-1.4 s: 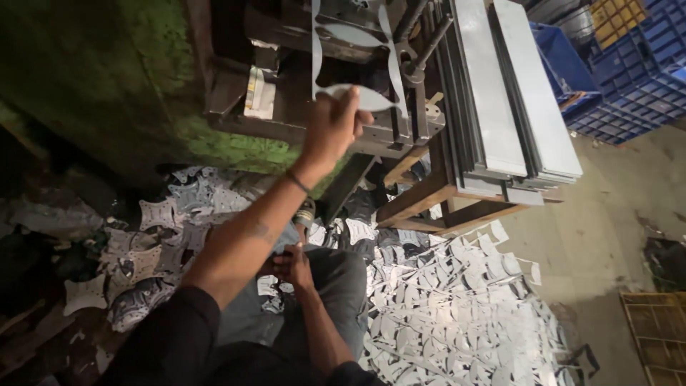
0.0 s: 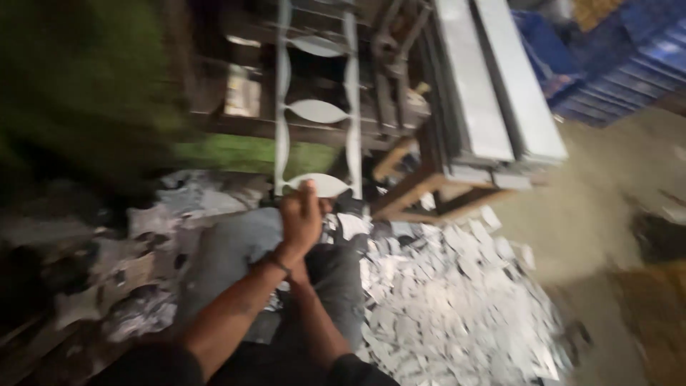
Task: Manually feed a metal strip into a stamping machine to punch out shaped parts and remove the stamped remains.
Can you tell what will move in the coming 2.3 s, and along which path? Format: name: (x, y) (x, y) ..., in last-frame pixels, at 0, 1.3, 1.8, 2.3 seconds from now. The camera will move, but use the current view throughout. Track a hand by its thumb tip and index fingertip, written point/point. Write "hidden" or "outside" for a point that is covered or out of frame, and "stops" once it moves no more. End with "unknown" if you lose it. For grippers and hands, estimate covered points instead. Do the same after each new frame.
punched metal strip: (317, 110) (314, 108) (324, 136) (314, 180)
left hand: (310, 181)/(326, 199) (306, 177)/(326, 190) (335, 235)/(321, 215) (312, 271)/(312, 271)
right hand: (260, 239)/(252, 233) (266, 268)/(270, 252) (287, 249)/(273, 246) (291, 255)/(280, 243)

